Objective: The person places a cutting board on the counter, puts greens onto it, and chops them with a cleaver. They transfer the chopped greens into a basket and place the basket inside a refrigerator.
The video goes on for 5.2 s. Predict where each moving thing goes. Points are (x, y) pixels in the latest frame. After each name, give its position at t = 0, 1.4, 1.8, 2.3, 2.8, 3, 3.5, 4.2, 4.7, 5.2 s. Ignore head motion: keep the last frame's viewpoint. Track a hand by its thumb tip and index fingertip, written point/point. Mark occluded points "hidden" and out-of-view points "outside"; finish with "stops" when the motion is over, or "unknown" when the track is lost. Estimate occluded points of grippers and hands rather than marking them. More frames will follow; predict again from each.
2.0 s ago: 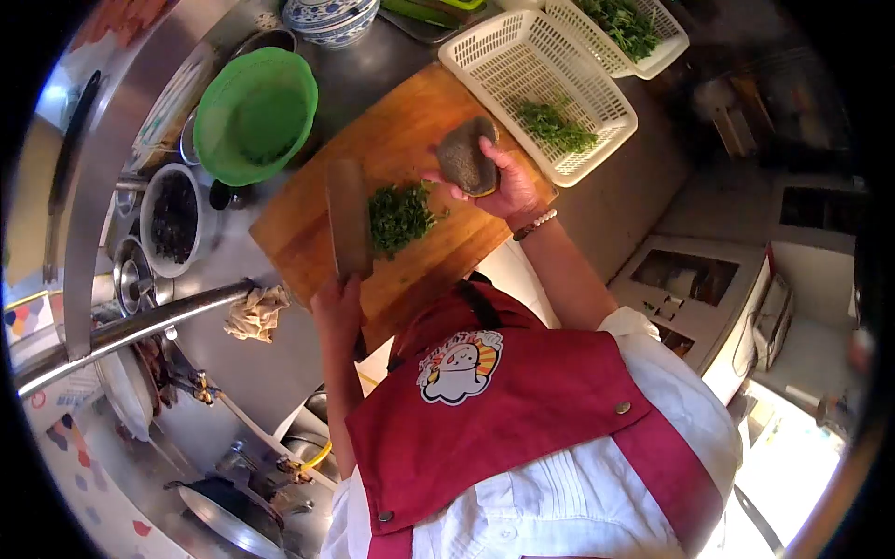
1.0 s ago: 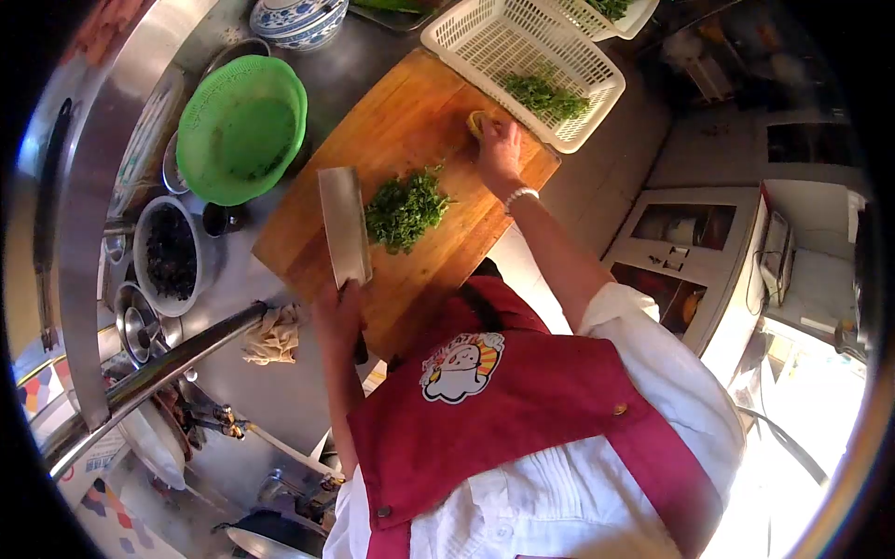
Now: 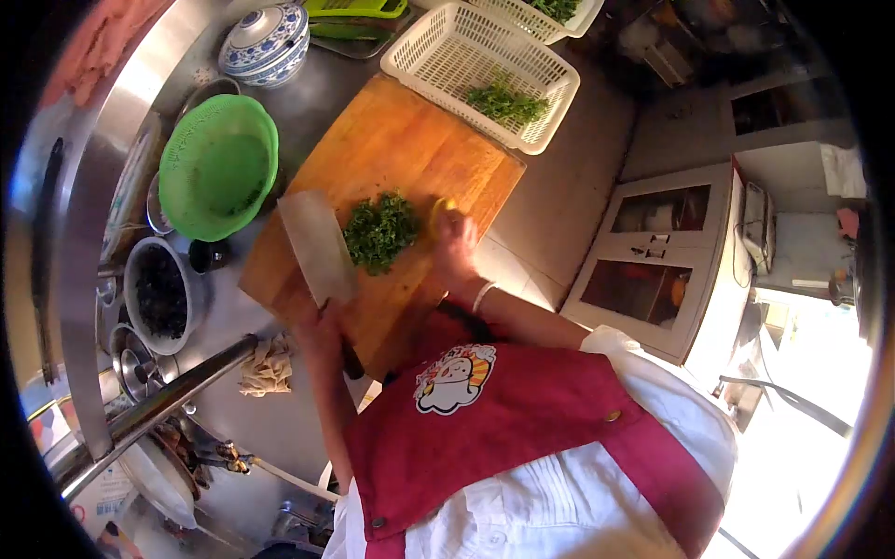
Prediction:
steel cleaver with dark handle: (319, 257) (380, 269) (329, 276) (202, 195) (196, 201) (198, 200) (266, 280) (372, 270) (376, 263) (226, 233)
yellow-edged scouring pad: (443, 214) (391, 215) (325, 206) (220, 127) (199, 158) (199, 149) (352, 112) (377, 193) (367, 213) (193, 201)
pile of chopped greens: (380, 232) (368, 228) (307, 236) (224, 159) (228, 169) stops
left hand: (333, 299)/(333, 295) (402, 286)/(406, 304) (360, 299)/(364, 308) (217, 201)/(223, 212) (207, 224)/(210, 230) (210, 234)/(213, 243) (309, 333)/(310, 337) (391, 302)/(403, 316) (396, 292)/(403, 304) (261, 257)/(267, 269)
right hand: (446, 237)/(449, 204) (409, 238)/(387, 207) (357, 224)/(323, 193) (245, 136)/(219, 126) (225, 159)/(194, 153) (218, 156)/(186, 153) (360, 126)/(339, 114) (397, 201)/(376, 182) (383, 232)/(364, 203) (224, 202)/(197, 190)

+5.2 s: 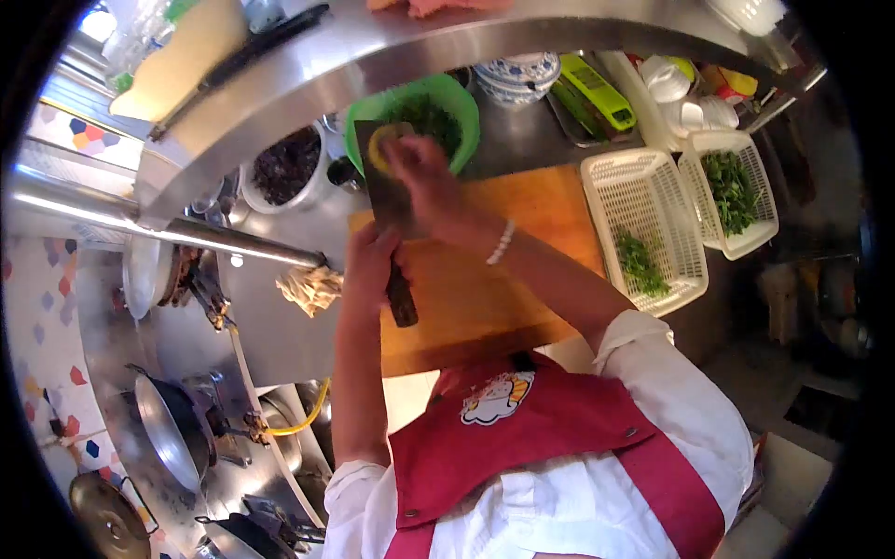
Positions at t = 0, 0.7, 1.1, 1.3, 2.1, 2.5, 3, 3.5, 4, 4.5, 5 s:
steel cleaver with dark handle: (390, 193) (376, 149) (379, 174) (388, 180) (360, 314) (402, 335) (439, 322) (417, 292) (361, 180) (382, 330) (442, 316)
yellow-edged scouring pad: (386, 148) (468, 84) (400, 166) (406, 112) (468, 226) (539, 187) (560, 257) (486, 223) (537, 241) (572, 255) (552, 291)
left hand: (399, 232)/(396, 243) (363, 193)/(362, 196) (354, 190)/(359, 174) (337, 199)/(344, 182) (372, 359)/(373, 365) (412, 372)/(410, 381) (440, 359)/(437, 365) (422, 335)/(420, 343) (363, 216)/(360, 225) (381, 369)/(382, 376) (438, 355)/(437, 363)
right hand: (407, 171)/(395, 144) (462, 100)/(453, 76) (430, 164)/(399, 143) (419, 134)/(392, 119) (468, 240)/(463, 226) (526, 205)/(522, 186) (533, 288)/(538, 256) (490, 244)/(475, 205) (399, 135)/(402, 111) (566, 275)/(565, 246) (544, 318)/(543, 287)

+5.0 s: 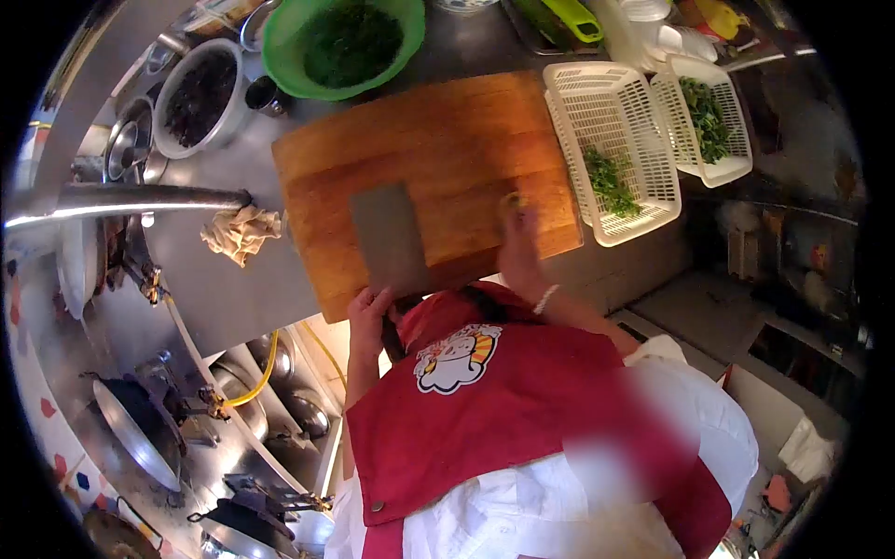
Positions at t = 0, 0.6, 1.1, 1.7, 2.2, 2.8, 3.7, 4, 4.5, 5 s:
steel cleaver with dark handle: (387, 245) (302, 134) (368, 216) (443, 205) stops
yellow-edged scouring pad: (512, 208) (331, 48) (484, 146) (521, 177) (531, 184) stops
green plastic colander: (344, 42) (344, 42) (344, 42) (344, 42) (334, 50) outside outside outside outside outside
pile of chopped greens: (351, 45) (351, 45) (351, 45) (351, 45) (348, 45) (350, 9) outside outside stops
white plastic basket with herb sprigs: (613, 151) (613, 151) (613, 151) (613, 151) (613, 151) (613, 151) (613, 151) (613, 151) (619, 151) (629, 206)
left hand: (388, 291)/(388, 301) (312, 204)/(310, 212) (360, 273)/(360, 281) (395, 211)/(387, 216) (310, 81)/(310, 68) outside (339, 3)/(325, 3) (336, 15)/(334, 16) (471, 189)/(465, 184) (537, 204)/(530, 195)
right hand: (506, 239)/(504, 203) (332, 84)/(318, 62) (487, 164)/(488, 132) (526, 207)/(530, 171) (530, 203)/(535, 167) (539, 224)/(552, 195) (541, 244)/(551, 219) (580, 244)/(595, 225) (636, 213)/(638, 211) (657, 277)/(649, 269)

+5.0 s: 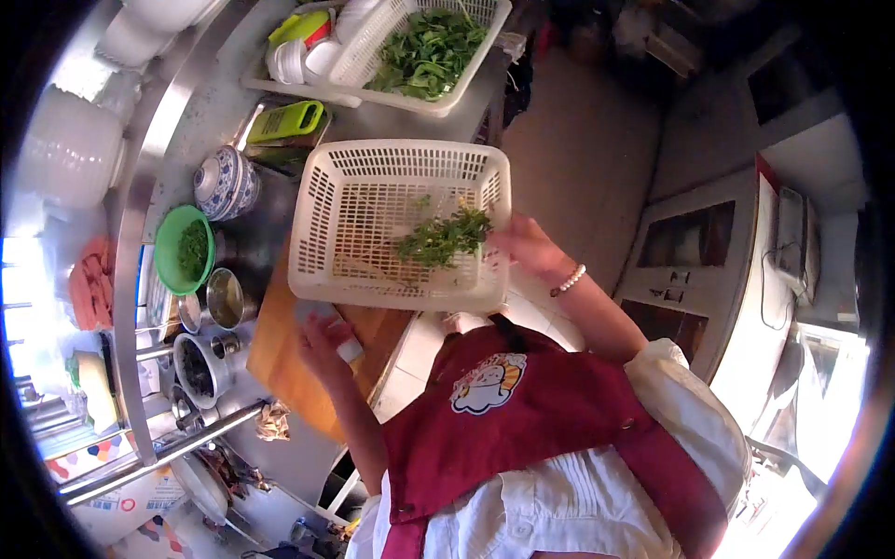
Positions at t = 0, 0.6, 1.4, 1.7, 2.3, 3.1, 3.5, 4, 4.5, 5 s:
steel cleaver with dark handle: (336, 333) (336, 333) (336, 333) hidden hidden hidden hidden hidden (329, 336) (294, 354)
yellow-edged scouring pad: (358, 274) (358, 274) (362, 251) (348, 45) outside outside outside hidden hidden hidden
white plastic basket with herb sprigs: (401, 224) (557, 259) (614, 233) (600, 142) (604, 114) (593, 89) (596, 97) (578, 111) (549, 187) (543, 224)
left hand: (312, 321)/(319, 311) (313, 371)/(297, 363) (333, 244)/(337, 241) (321, 10)/(320, 8) outside outside outside outside (352, 370)/(331, 365) (310, 399)/(299, 382)
right hand: (490, 238)/(486, 235) (606, 328)/(612, 308) (619, 304)/(624, 290) (623, 205)/(624, 201) (627, 176)/(627, 175) (622, 145)/(623, 147) (624, 156)/(622, 155) (613, 174)/(611, 170) (585, 233)/(579, 229) (581, 276)/(576, 267)

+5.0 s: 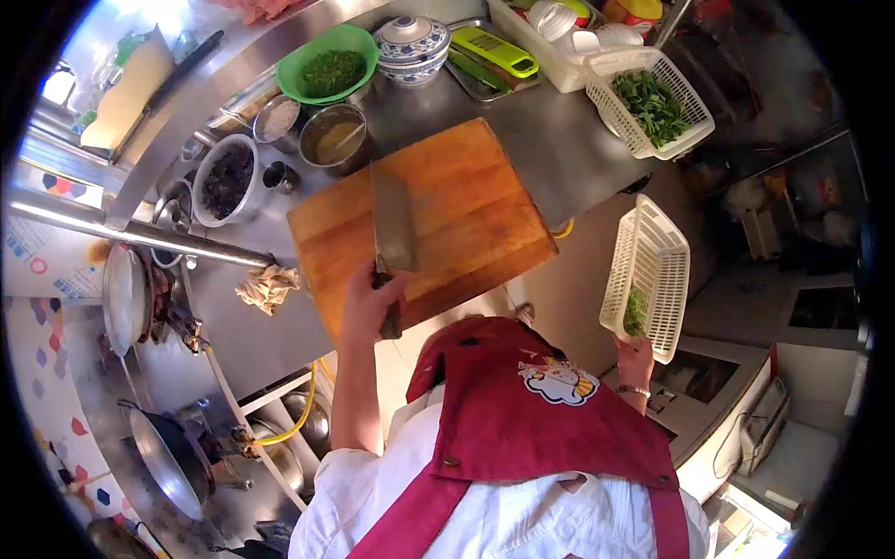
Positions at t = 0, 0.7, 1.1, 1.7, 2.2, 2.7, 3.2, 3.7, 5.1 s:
steel cleaver with dark handle: (393, 231) (503, 167) (503, 167) (503, 167) (503, 167) (503, 167) (503, 167) hidden hidden
white plastic basket with herb sprigs: (646, 278) (651, 298) (657, 306) (669, 318) (662, 347) (672, 380) (665, 381) (652, 407) outside
wooden cutting board: (420, 231) (420, 231) (447, 217) (493, 185) (529, 180) (529, 180) (529, 180) (529, 180) hidden
left hand: (399, 283)/(394, 259) (314, 289)/(310, 296) (361, 271)/(352, 283) (425, 239)/(416, 244) (611, 198)/(611, 164) (663, 279)/(659, 260) (568, 218)/(570, 218) (571, 213)/(573, 214) (630, 548)/(638, 545)
right hand: (642, 334)/(639, 326) (639, 356)/(637, 351) (642, 358)/(641, 350) (655, 369)/(655, 363) (641, 402)/(648, 395) (635, 445)/(644, 439) (615, 425)/(620, 428) (600, 431)/(603, 436) outside

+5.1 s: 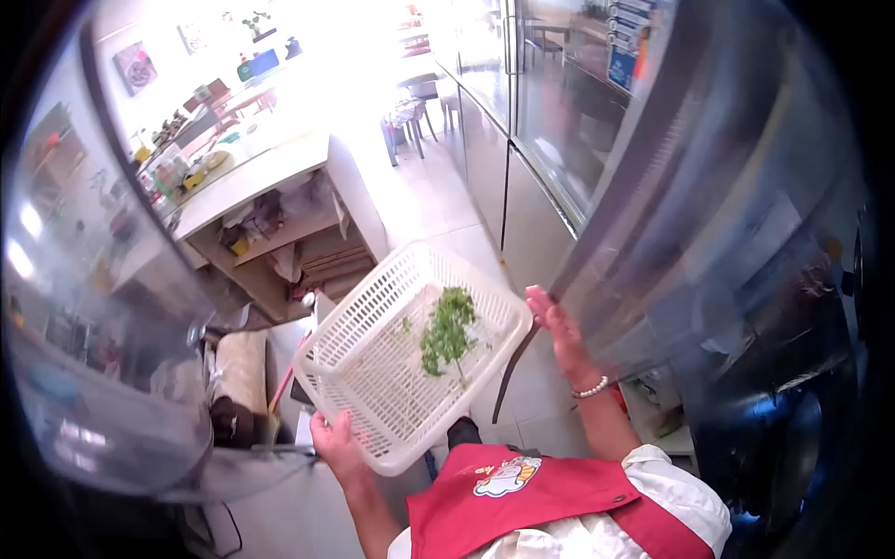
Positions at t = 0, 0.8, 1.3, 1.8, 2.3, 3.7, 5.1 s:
white plastic basket with herb sprigs: (413, 356) (414, 104) (387, 89) (379, 115) (373, 139) (366, 143) (498, 137)
glass refrigerator door: (566, 119) (566, 119) (566, 119) (566, 119) (566, 119) (331, 133) (282, 354)
left hand: (346, 413)/(332, 402) (387, 142)/(386, 142) (356, 120)/(357, 121) (342, 133)/(349, 132) (337, 139)/(349, 139) (352, 129)/(358, 131) (356, 260)/(363, 271)
right hand: (557, 309)/(539, 292) (498, 163)/(495, 163) (474, 260)/(470, 268) (414, 278)/(409, 284) (388, 237)/(385, 248) (314, 144)/(325, 147) (206, 296)/(214, 296)

